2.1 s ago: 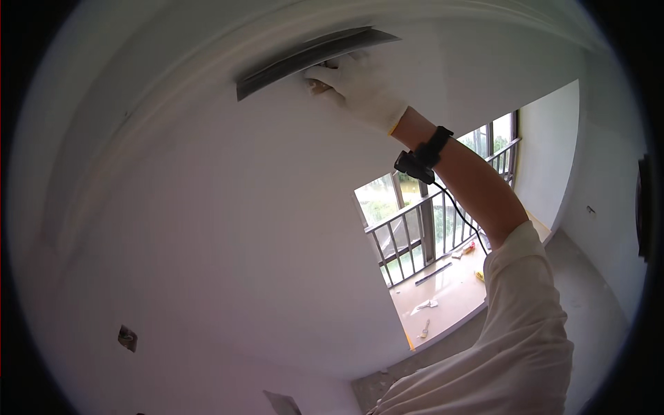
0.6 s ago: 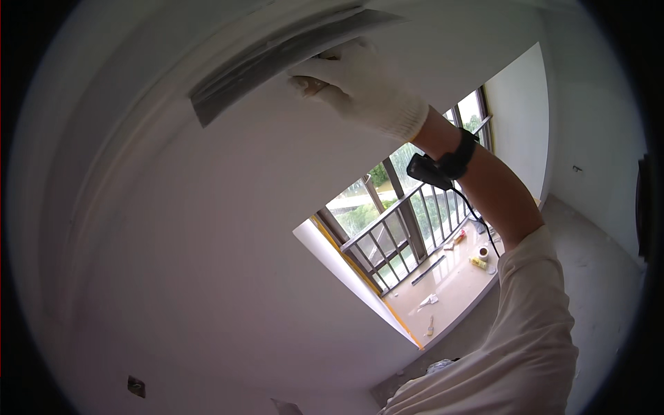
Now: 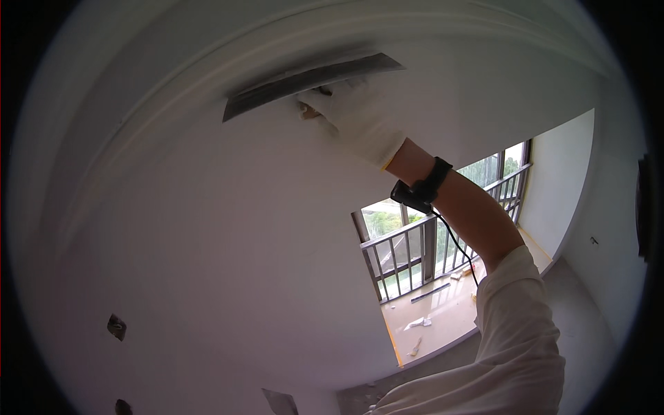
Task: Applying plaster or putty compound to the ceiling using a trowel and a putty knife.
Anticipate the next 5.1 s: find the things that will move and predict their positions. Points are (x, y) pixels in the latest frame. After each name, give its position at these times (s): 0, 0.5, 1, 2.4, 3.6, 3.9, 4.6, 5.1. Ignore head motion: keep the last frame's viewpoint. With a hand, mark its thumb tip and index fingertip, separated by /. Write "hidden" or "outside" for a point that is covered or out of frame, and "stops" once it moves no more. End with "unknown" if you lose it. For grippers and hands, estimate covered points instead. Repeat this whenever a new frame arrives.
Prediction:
rectangular steel plastering trowel: (311, 81) (300, 68) (381, 274) (302, 71) (394, 47) (430, 36) (393, 350) (395, 225)
wide putty knife with yellow handle: (281, 404) (281, 410) (316, 413) outside (285, 390) (297, 386) (381, 387) (255, 361)
left hand: outside outside outside outside outside/(293, 414) (306, 411)/(304, 408) (359, 406)/(372, 394) (268, 392)/(272, 377)
right hand: (311, 117)/(307, 107) (317, 115)/(308, 101) (447, 276)/(412, 295) (314, 102)/(302, 90) (401, 75)/(398, 67) (457, 100)/(454, 84) (440, 317)/(426, 341) (413, 245)/(402, 239)

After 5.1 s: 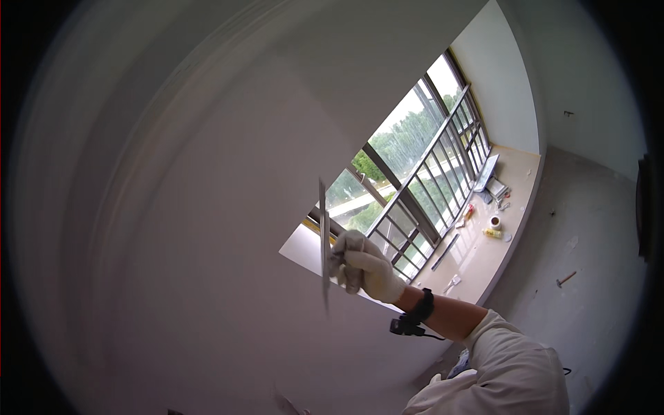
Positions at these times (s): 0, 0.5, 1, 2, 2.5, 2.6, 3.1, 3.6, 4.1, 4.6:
rectangular steel plastering trowel: (326, 247) (328, 65) (318, 42) (306, 318) (350, 168) (354, 94) (263, 118) (275, 297) (372, 285) (334, 52)
wide putty knife with yellow handle: (287, 406) hidden hidden (334, 388) hidden hidden hidden (297, 401) (307, 362) hidden
left hand: outside/(309, 413) outside/(300, 412) outside/(299, 414) outside/(341, 401) (287, 402)/(287, 387) (283, 408)/(281, 391) outside/(275, 409) outside/(313, 401) (313, 385)/(318, 376) (282, 393)/(283, 391)
right hand: (352, 256)/(341, 254) (353, 63)/(341, 65) (338, 38)/(330, 46) (323, 300)/(310, 309) (377, 162)/(362, 163) (380, 92)/(364, 94) (284, 113)/(274, 114) (289, 273)/(274, 283) (380, 266)/(370, 262) (360, 48)/(348, 47)

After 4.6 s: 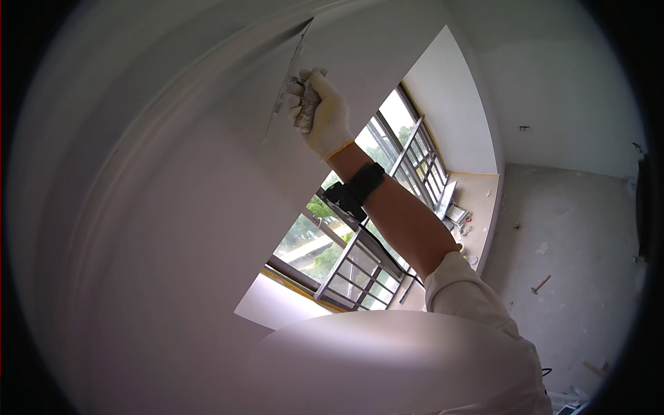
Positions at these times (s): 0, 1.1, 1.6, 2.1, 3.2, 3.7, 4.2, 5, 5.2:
rectangular steel plastering trowel: (288, 83) outside (362, 399) outside (459, 364) (388, 212) (276, 72) (338, 23) (284, 85)
wide putty knife with yellow handle: hidden outside outside outside (415, 413) hidden hidden hidden hidden
right hand: (317, 78)/(304, 78) (273, 411)/outside (388, 403)/(378, 400) outside (485, 347)/(479, 345) (417, 247)/(402, 229) (294, 95)/(294, 90) (340, 48)/(332, 34) (306, 102)/(295, 88)

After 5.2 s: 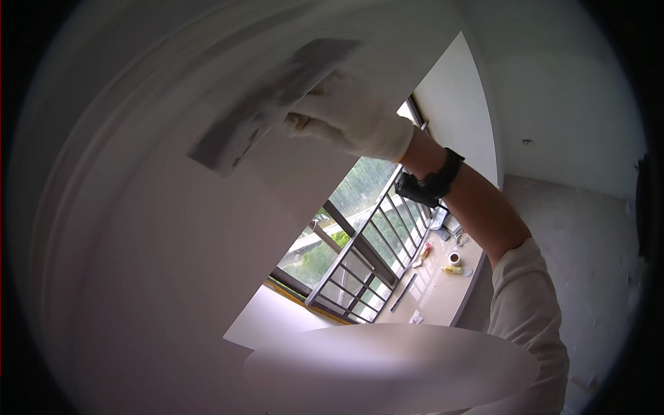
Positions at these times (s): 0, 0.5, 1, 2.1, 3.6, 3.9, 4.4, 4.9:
rectangular steel plastering trowel: (270, 102) (196, 112) (187, 173) (139, 297) (81, 319) (70, 363) (85, 361) hidden
right hand: (295, 122)/(282, 106) (221, 137)/(216, 132) (220, 194)/(203, 170) (165, 315)/(143, 302) (103, 337)/(90, 332) (102, 387)/(89, 379) (108, 378)/(100, 376) unknown

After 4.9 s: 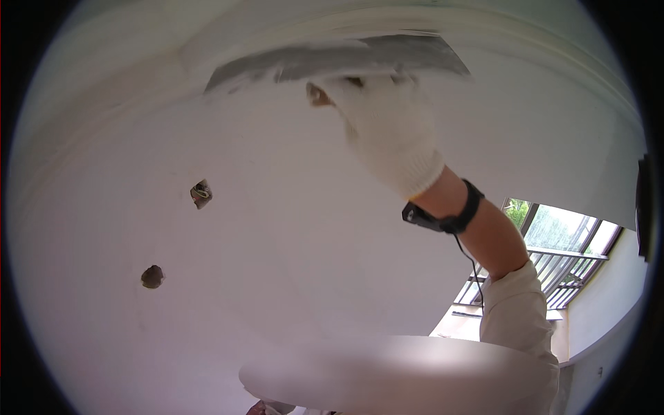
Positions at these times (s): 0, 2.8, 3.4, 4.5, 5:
rectangular steel plastering trowel: (337, 60) (151, 283) (226, 255) (153, 103) (288, 316)
right hand: (351, 111)/(331, 96) (160, 266)/(152, 277) (245, 259)/(248, 257) (154, 137)/(160, 130) (273, 345)/(268, 339)

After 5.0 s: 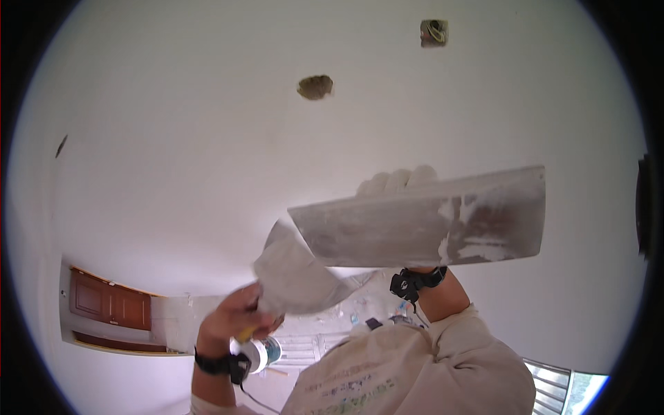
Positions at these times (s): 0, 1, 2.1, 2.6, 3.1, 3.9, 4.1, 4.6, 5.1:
rectangular steel plastering trowel: (420, 220) (415, 255) (403, 250) (427, 263) (372, 272) (405, 325) (375, 300) (414, 280) (464, 317)
wide putty knife with yellow handle: (290, 282) (346, 229) (341, 219) (334, 246) (323, 222) (310, 319) (339, 311) (340, 287) (369, 282)
left hand: (270, 318)/(283, 300) (318, 269)/(315, 271) (311, 270)/(309, 268) (329, 275)/(329, 268) (307, 268)/(312, 257) (283, 319)/(298, 321) (300, 316)/(319, 315) (326, 305)/(326, 304) (352, 297)/(351, 296)
right hand: (374, 231)/(376, 222) (417, 266)/(419, 260) (409, 259)/(411, 258) (423, 278)/(421, 279) (358, 292)/(360, 280) (413, 358)/(400, 336) (411, 317)/(402, 312) (412, 300)/(413, 299) (448, 331)/(448, 332)

